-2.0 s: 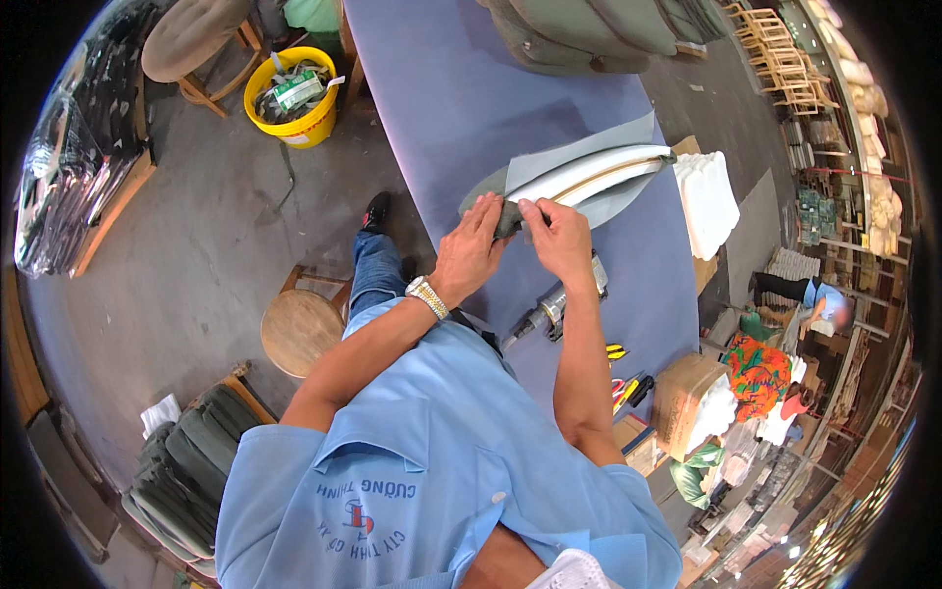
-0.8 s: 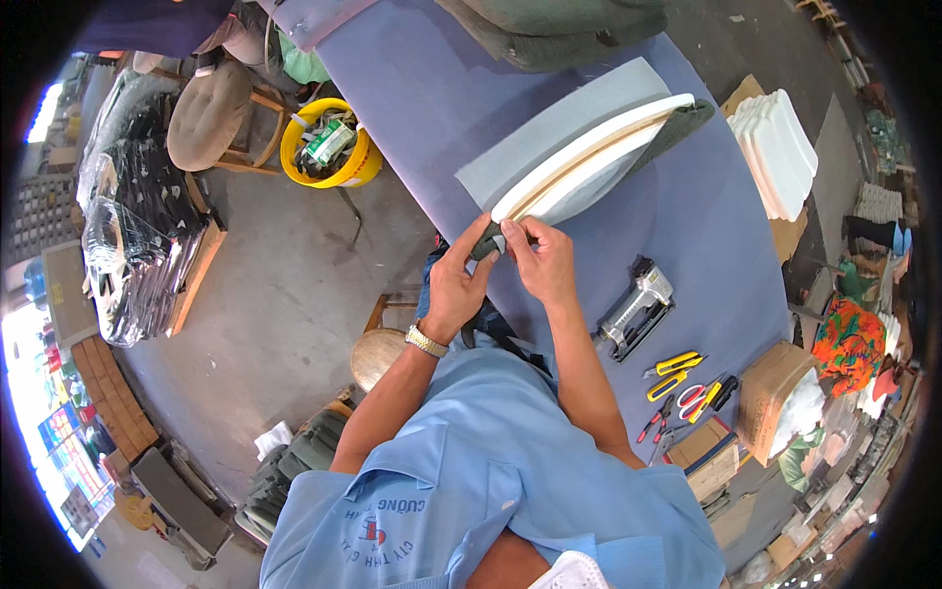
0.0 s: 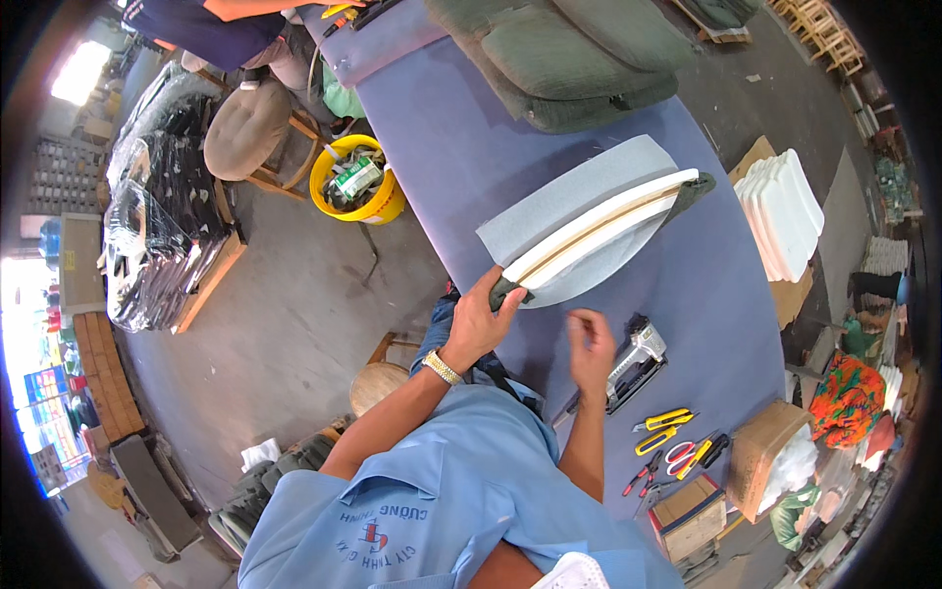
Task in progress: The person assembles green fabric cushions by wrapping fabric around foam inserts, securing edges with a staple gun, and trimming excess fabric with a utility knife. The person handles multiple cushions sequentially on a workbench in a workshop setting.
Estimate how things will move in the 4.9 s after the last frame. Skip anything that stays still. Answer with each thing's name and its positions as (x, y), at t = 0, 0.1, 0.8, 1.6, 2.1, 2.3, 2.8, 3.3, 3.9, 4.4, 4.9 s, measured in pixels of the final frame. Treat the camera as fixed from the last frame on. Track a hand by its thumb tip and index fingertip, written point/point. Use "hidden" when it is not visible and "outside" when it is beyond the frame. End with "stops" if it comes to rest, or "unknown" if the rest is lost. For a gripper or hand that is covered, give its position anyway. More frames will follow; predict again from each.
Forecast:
curved foam cushion with green fabric cover: (592, 224) (593, 228) (603, 242) (608, 250) (604, 248) (604, 250) (601, 244) (600, 241) (601, 250) (597, 234) (600, 244)
silver pneumatic staple gun: (633, 362) (633, 362) (628, 364) (575, 340) (565, 341) (562, 337) (563, 340) (551, 340) (534, 348) (594, 371) (596, 390)
left hand: (523, 293)/(500, 271) (526, 295)/(504, 272) (537, 305)/(513, 273) (528, 324)/(516, 279) (522, 324)/(512, 277) (517, 322)/(508, 281) (511, 314)/(508, 275) (508, 317)/(506, 276) (498, 326)/(502, 283) (509, 306)/(502, 267) (508, 307)/(502, 270)
right hand: (575, 322)/(578, 315) (609, 344)/(624, 336) (609, 364)/(623, 345) (553, 357)/(561, 310) (543, 355)/(553, 312) (541, 352)/(554, 313) (537, 356)/(552, 320) (534, 354)/(546, 311) (524, 362)/(532, 317) (575, 377)/(602, 352) (575, 343)/(586, 324)

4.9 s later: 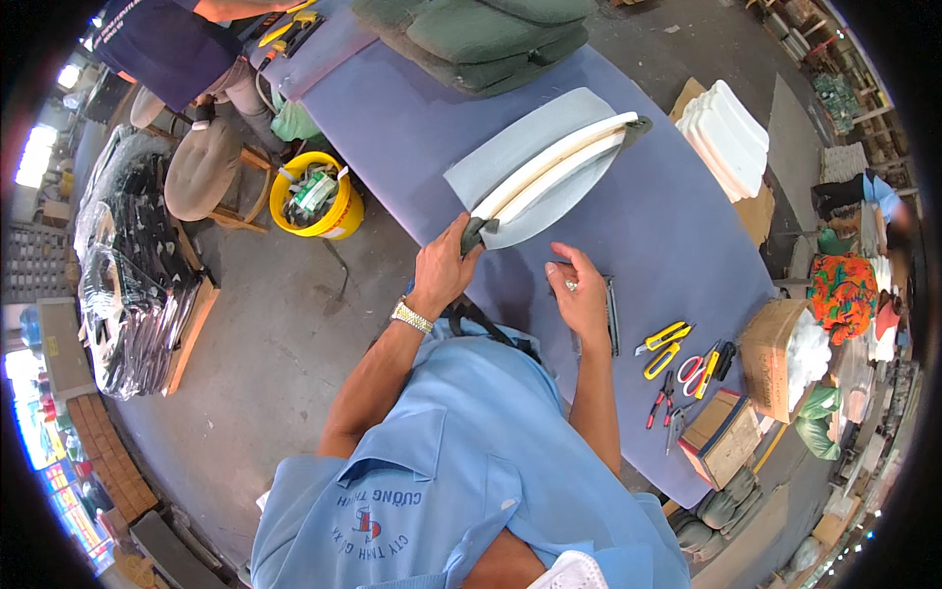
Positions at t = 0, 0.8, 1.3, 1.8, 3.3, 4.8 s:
curved foam cushion with green fabric cover: (548, 171) (455, 169) (459, 173) (499, 144) (577, 199) (516, 279)
left hand: (477, 250)/(464, 217) (368, 221)/(369, 178) (377, 221)/(381, 180) (475, 184)/(468, 138) (596, 13)/(619, 85) (599, 140)/(582, 195)
right hand: (550, 269)/(556, 249) (431, 245)/(428, 223) unknown

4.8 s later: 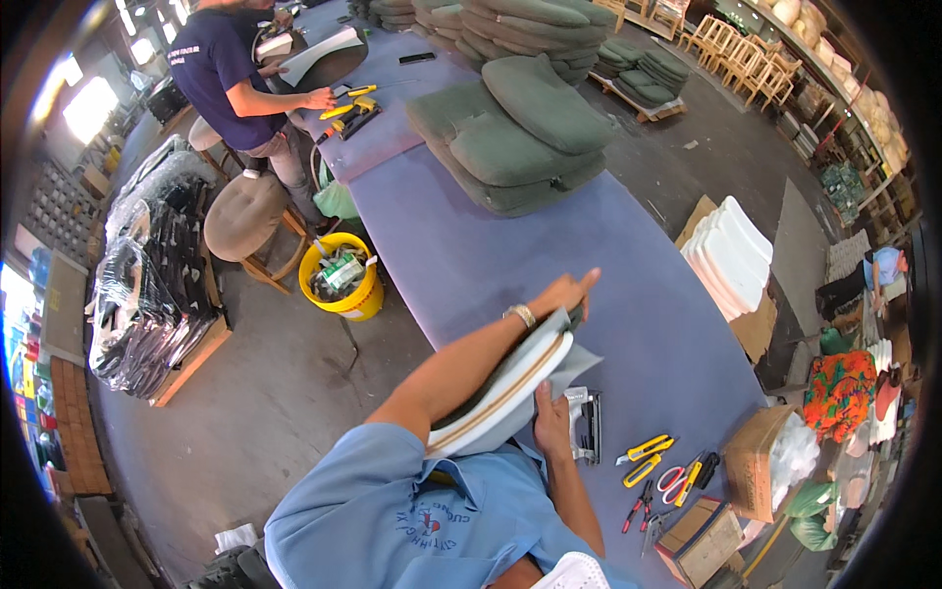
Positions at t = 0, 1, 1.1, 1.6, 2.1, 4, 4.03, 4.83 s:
yellow utility knife: (646, 448) (646, 448) (646, 448) (646, 448) (647, 445) (602, 393) (603, 392) (586, 392)
left hand: (601, 269)/(582, 317) (582, 362)/(579, 316) (581, 356)/(581, 316) (561, 327)/(579, 307) (571, 340)/(571, 323) (562, 341)/(560, 335) (563, 341)/(560, 336) (562, 334)/(560, 334)
right hand: (543, 382)/(527, 387) (548, 384)/(540, 401) (551, 385)/(542, 403) (594, 422)/(592, 420) (634, 444)/(648, 454) (577, 363)/(600, 357) (577, 362)/(600, 357) (565, 361)/(586, 359)

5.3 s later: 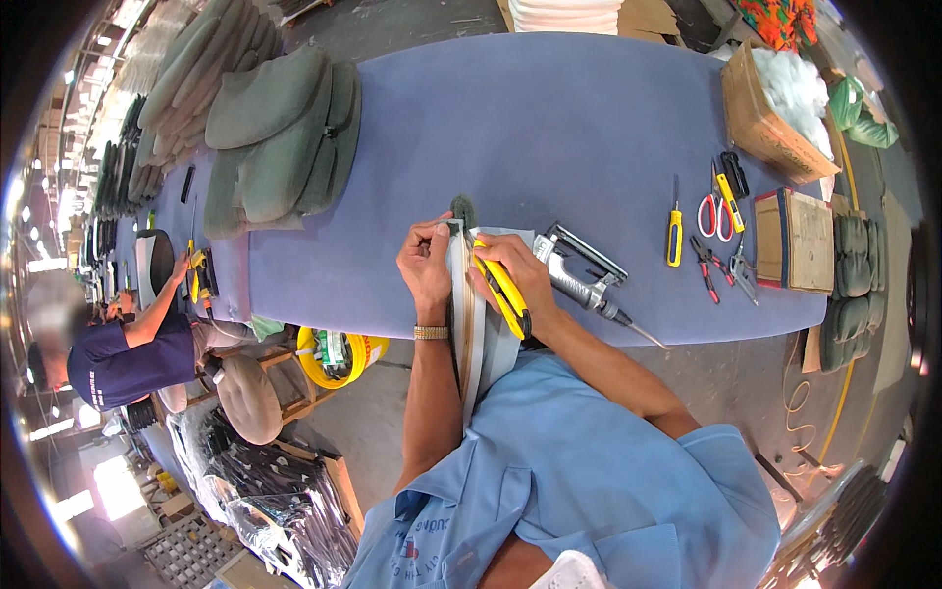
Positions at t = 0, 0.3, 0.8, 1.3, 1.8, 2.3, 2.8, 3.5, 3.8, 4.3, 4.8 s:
curved foam cushion with green fabric cover: (473, 315) (471, 315) (475, 313) (473, 312) (472, 312) (473, 313) (481, 301) (494, 322) (491, 314) (469, 292) (364, 306)
yellow utility knife: (500, 292) (521, 281) (521, 262) (505, 269) (502, 275) (504, 286) (604, 204) stops
small fabric scrap: hidden hidden hidden hidden hidden hidden (433, 231) (412, 399) (356, 389) hidden hidden
left hand: (444, 228)/(446, 231) (453, 242)/(450, 240) (465, 247)/(458, 246) (443, 238)/(442, 239) (441, 235)/(440, 237) (436, 233)/(436, 233) (421, 235)/(424, 236) (408, 398)/(408, 394) (356, 392)/(356, 391) (381, 336)/(418, 337) (233, 360)/(266, 335)
right hand: (472, 272)/(482, 253) (486, 259)/(498, 238) (491, 250)/(499, 228) (479, 254)/(487, 231) (475, 257)/(487, 236) (475, 264)/(487, 246) (600, 232)/(616, 217) (504, 191)/(497, 175) (513, 187)/(504, 172) (533, 166)/(543, 165) (476, 180)/(481, 190)

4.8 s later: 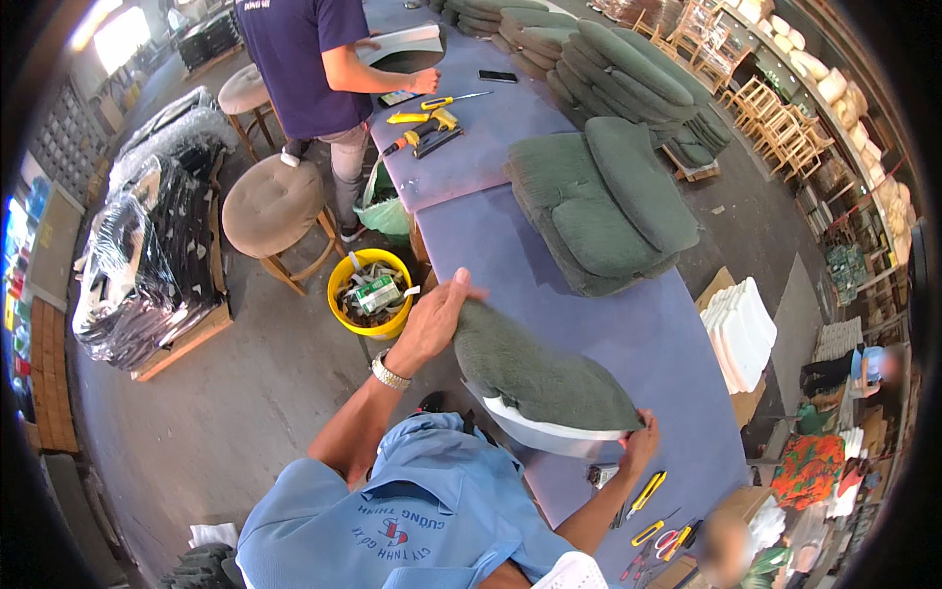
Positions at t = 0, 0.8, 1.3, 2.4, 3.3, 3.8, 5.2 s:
curved foam cushion with green fabric cover: (545, 386) (620, 368) (618, 356) (599, 332) (602, 346) (612, 368) (633, 427)
silver pneumatic staple gun: (603, 479) (600, 481) (641, 497) stops
left hand: (467, 274)/(484, 295) (695, 265)/(688, 287) (694, 250)/(690, 272) (635, 218)/(639, 244) (630, 279)/(585, 291) (590, 369)/(588, 330) (547, 452)/(556, 417)
right hand: (645, 411)/(635, 415) (580, 490)/(606, 482) (642, 467)/(659, 461) (630, 334)/(634, 332) (645, 367)/(649, 357) (656, 345)/(654, 352) (586, 434)/(590, 417)

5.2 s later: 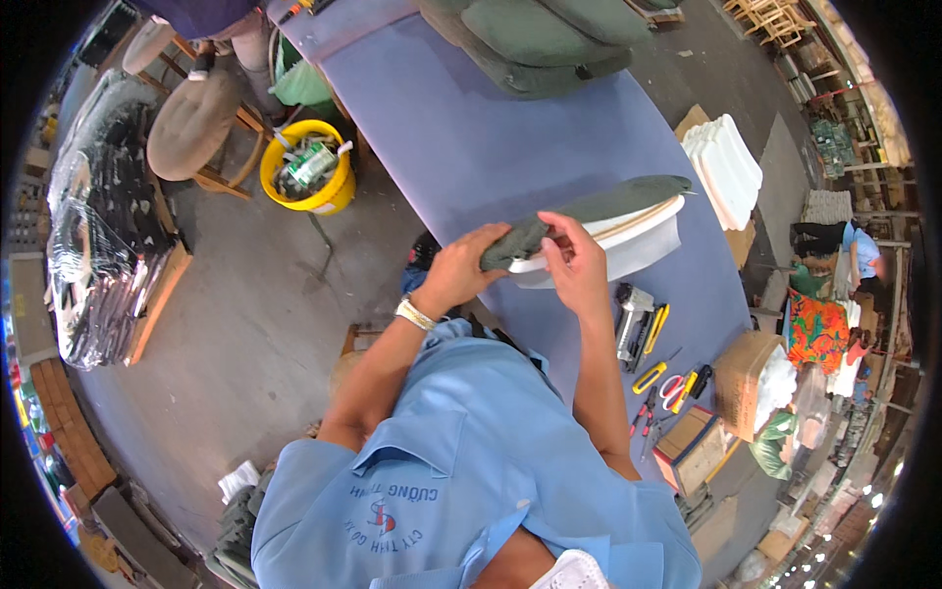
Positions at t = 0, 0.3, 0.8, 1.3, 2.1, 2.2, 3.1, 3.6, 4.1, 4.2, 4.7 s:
curved foam cushion with green fabric cover: (603, 228) (600, 219) (589, 217) (596, 225) (632, 239) (629, 237) (616, 253) (616, 259) (615, 254) (615, 255) (622, 259)
yellow utility knife: (655, 328) (655, 328) (655, 328) (655, 328) (655, 328) (655, 328) (649, 335) (634, 352) (585, 329) (581, 326) (634, 337)
left hand: (504, 273)/(505, 228) (502, 263)/(494, 223) (496, 258)/(488, 220) (502, 271)/(496, 231) (577, 311)/(611, 289) (567, 303)/(596, 287) (557, 316)/(564, 308) (563, 310)/(560, 304) (557, 308)/(554, 302) (557, 315)/(556, 305) (572, 318)/(568, 311)
right hand: (542, 239)/(542, 216) (529, 217)/(535, 204) (506, 251)/(515, 241) (518, 270)/(529, 264) (558, 325)/(564, 325) (552, 325)/(558, 325) (643, 345)/(653, 346) (613, 335)/(613, 329) (557, 326)/(563, 327) (559, 323)/(563, 324) (628, 312)/(623, 318)

